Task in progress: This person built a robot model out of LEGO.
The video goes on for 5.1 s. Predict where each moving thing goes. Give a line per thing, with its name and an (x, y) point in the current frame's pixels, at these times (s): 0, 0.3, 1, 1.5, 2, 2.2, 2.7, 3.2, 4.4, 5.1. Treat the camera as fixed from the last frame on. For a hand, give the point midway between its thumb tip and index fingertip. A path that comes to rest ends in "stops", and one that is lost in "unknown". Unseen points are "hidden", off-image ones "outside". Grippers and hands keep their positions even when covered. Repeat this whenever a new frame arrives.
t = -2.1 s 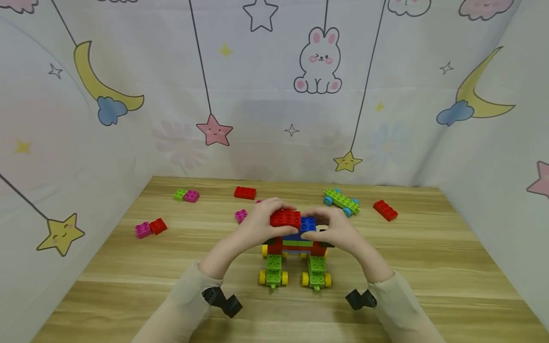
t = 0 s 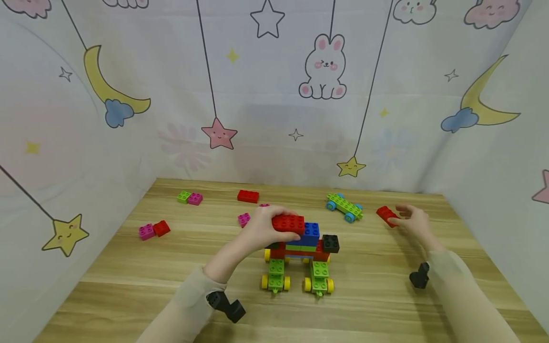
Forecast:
red 2x4 brick: (388, 216) (388, 216) (389, 215) (390, 215) (382, 203) (372, 201) (337, 208) (323, 221) stops
right hand: (384, 211) (382, 213) (380, 214) (380, 213) (373, 201) (364, 197) (329, 207) (314, 220) (306, 223) (304, 223)

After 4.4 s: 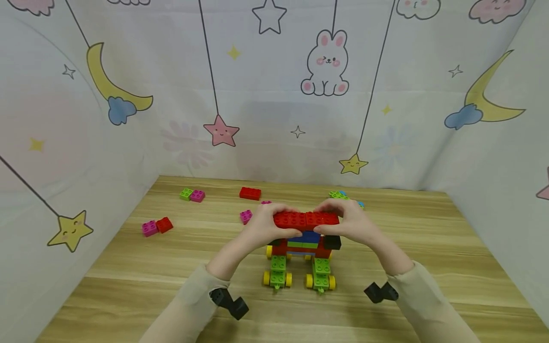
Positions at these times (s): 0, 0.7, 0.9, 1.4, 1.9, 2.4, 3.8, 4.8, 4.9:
left hand: (296, 221) (296, 221) (296, 221) (296, 221) (296, 221) (296, 221) (296, 219) (238, 198) (235, 195)

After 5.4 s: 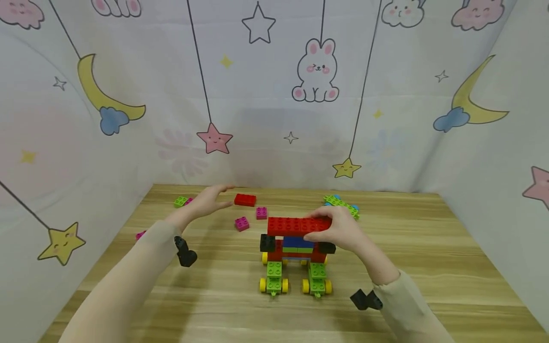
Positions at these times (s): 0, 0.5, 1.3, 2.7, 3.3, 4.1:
red 2x4 brick: (245, 200) (245, 200) (246, 199) (244, 199) (247, 192) (270, 188)
left hand: (231, 193) (234, 191) (242, 196) (241, 199) (244, 193) (266, 189)

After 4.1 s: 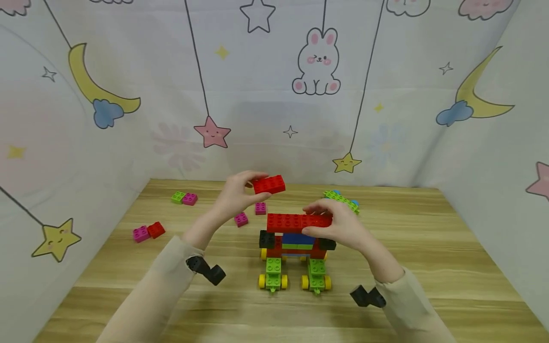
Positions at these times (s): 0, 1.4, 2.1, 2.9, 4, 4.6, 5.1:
red 2x4 brick: (269, 185) (301, 214) stops
left hand: (265, 185) (291, 210) (289, 214) stops

